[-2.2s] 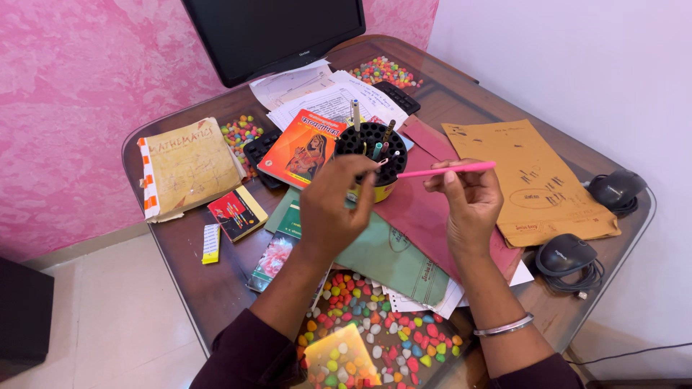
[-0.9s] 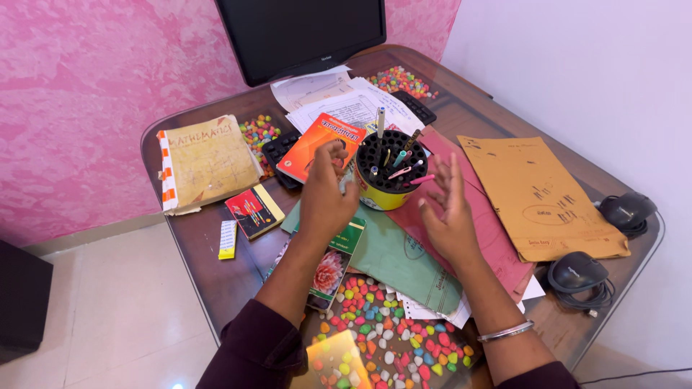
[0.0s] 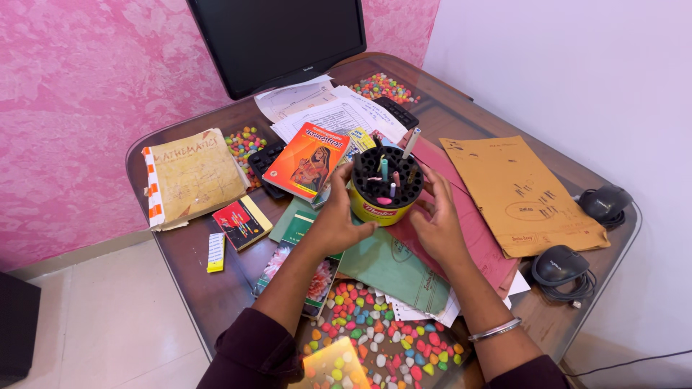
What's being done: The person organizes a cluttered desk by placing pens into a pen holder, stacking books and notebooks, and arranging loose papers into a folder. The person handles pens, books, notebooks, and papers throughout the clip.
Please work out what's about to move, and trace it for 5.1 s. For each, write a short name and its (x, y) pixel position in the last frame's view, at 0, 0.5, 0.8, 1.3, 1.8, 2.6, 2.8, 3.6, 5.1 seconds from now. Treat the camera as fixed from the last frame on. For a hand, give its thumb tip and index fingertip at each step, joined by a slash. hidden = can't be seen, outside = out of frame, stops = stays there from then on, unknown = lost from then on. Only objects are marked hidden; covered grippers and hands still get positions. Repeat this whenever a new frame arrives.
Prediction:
yellow and black pen holder: (385, 190) (383, 198) (389, 205) (397, 199) (402, 189) (444, 180) (440, 178) (420, 188) (464, 173)
left hand: (378, 223)/(351, 162) (391, 237)/(348, 169) (382, 234)/(362, 167) (376, 224)/(366, 167) (373, 222)/(367, 171) (379, 232)/(385, 206) (379, 233)/(385, 206) (378, 233)/(384, 207) (427, 226)/(423, 179)
right hand: (413, 212)/(422, 166) (413, 220)/(417, 171) (420, 225)/(423, 179) (393, 227)/(419, 181) (395, 219)/(429, 173) (430, 199)/(476, 171) (428, 199)/(474, 170) (412, 210)/(450, 174) (451, 189)/(494, 163)

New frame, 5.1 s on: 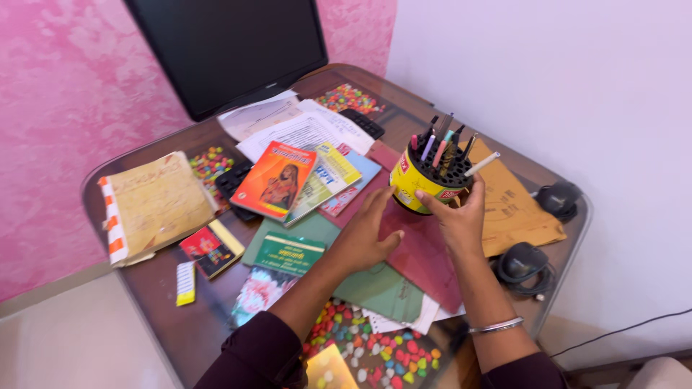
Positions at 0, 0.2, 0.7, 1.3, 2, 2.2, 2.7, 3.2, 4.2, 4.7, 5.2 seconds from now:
yellow and black pen holder: (430, 177) (441, 166) (416, 127) (411, 122) (422, 115) stops
green book with pink flowers: (272, 281) (272, 281) (272, 281) (272, 281) (272, 281) (272, 281) (272, 281) (272, 281) (289, 294) (326, 282) (355, 248)
orange book: (275, 180) (275, 180) (275, 180) (275, 180) (275, 180) (275, 180) (275, 180) (275, 180) (275, 180) (275, 180) (289, 172)
left hand: (400, 233)/(391, 187) (408, 216)/(402, 167) (401, 159)/(393, 128) (409, 153)/(390, 125) (403, 165)/(395, 140) (341, 166)/(334, 145) (229, 215)/(175, 208) (232, 214)/(185, 198) (309, 252)/(268, 231) (347, 231)/(326, 219) (307, 200)/(264, 170)
right hand: (420, 194)/(459, 165) (431, 180)/(470, 152) (424, 147)/(449, 112) (420, 141)/(433, 112) (431, 165)/(429, 153) (429, 175)/(426, 164) (376, 213)/(370, 202) (378, 214)/(372, 206) (374, 219)/(368, 217) (367, 229)/(359, 225) (388, 218)/(392, 215)

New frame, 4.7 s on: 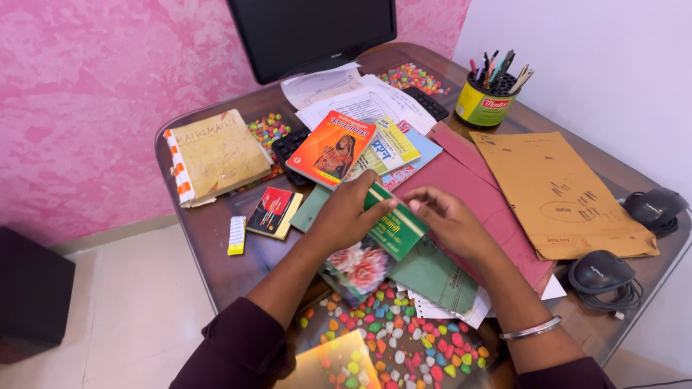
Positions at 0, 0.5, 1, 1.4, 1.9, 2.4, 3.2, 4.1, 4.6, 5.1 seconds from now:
green book with pink flowers: (371, 244) (405, 217) (394, 247) stops
orange book: (332, 149) (341, 140) (364, 135) (424, 184) (416, 194) (420, 199) (408, 198) stops
yellow '20' question book: (381, 151) (381, 151) (381, 151) (381, 151) (368, 159) (345, 131) (413, 145) (220, 121) (192, 139) (200, 149)
left hand: (395, 204)/(373, 190) (355, 171)/(316, 136) (373, 174)/(337, 130) (411, 210)/(395, 159) (333, 172)/(319, 147) (314, 144)/(316, 146) (373, 188)/(375, 167) (213, 172)/(205, 153) (224, 183)/(189, 164) (247, 188)/(239, 167)
right hand: (414, 205)/(406, 201) (438, 199)/(442, 198) (442, 188)/(447, 190) (456, 181)/(463, 171) (449, 189)/(462, 175) (455, 190)/(470, 174) (435, 190)/(450, 158) (277, 183)/(282, 149) (278, 184)/(282, 157) (347, 184)/(347, 159)

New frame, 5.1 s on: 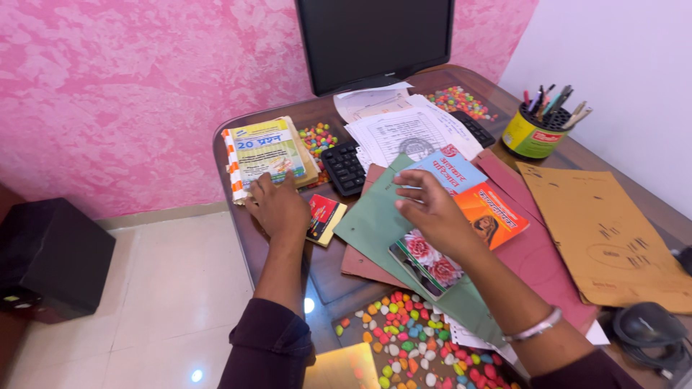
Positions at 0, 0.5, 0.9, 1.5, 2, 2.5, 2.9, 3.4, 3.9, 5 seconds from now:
orange book: (489, 218) (489, 218) (489, 218) (489, 218) (489, 218) (489, 218) (489, 218) (489, 218) (489, 218) (472, 181)
light blue book: (447, 173) (447, 173) (450, 187) (438, 184) (484, 168) (391, 124) (283, 145) (272, 155) stops
left hand: (294, 195)/(288, 173) (409, 200)/(409, 178) (404, 196)/(415, 187) (402, 195)/(399, 179) (425, 189)/(420, 177) (357, 167)/(354, 158) (267, 169)/(263, 163) (257, 176)/(249, 166) (269, 175)/(238, 159) (402, 194)/(397, 188)
right hand: (400, 205)/(400, 179) (482, 218)/(483, 202) (471, 226)/(472, 217) (467, 229)/(468, 220) (477, 211)/(476, 206) (465, 220)/(462, 204) (450, 227)/(448, 210) (458, 225)/(457, 207) (492, 207)/(489, 197) (492, 207)/(497, 199)

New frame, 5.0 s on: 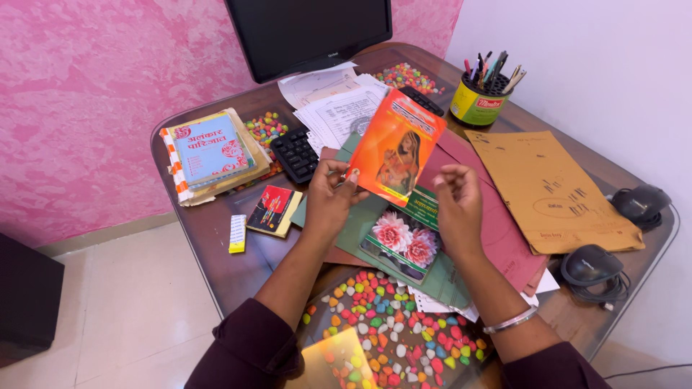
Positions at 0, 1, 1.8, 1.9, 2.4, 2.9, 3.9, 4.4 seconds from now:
green book with pink flowers: (405, 232) (405, 232) (405, 232) (392, 231) (409, 237) (307, 132) (212, 142) (214, 149)
orange book: (396, 147) (188, 139) (192, 154) stops
left hand: (355, 176)/(350, 170) (202, 178)/(195, 175) (380, 231)/(350, 226) (391, 259)/(356, 225) (377, 230)/(382, 226) (294, 163)/(289, 149) (224, 164)/(221, 185) (246, 168)/(248, 174)
right hand: (440, 179)/(443, 170) (270, 183)/(260, 165) (417, 196)/(421, 178) (424, 201)/(426, 183) (433, 212)/(432, 198) (415, 217)/(415, 202) (384, 240)/(377, 229) (398, 235)/(392, 225)

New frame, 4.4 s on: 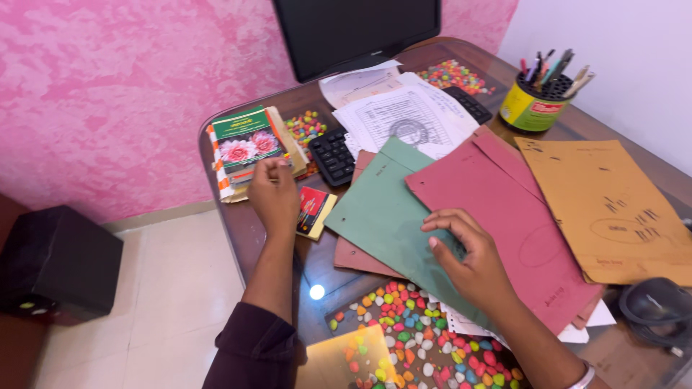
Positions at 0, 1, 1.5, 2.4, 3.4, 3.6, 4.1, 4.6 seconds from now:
pink paper folder: (505, 221) (503, 228) (441, 168) (440, 232) (436, 254) (434, 250) (424, 258) (429, 240)
left hand: (281, 161)/(282, 167) (442, 194)/(429, 221) (378, 154)/(376, 141) (382, 179)/(370, 137) (478, 238)/(464, 218) (460, 223)/(461, 212) (472, 227)/(484, 210) (477, 245)/(466, 215)
right hand: (434, 241)/(428, 231) (450, 229)/(459, 200) (488, 205)/(533, 168) (489, 221)/(515, 209) (500, 202)/(484, 196) (505, 200)/(489, 197) (507, 205)/(480, 204) (509, 211)/(483, 217)

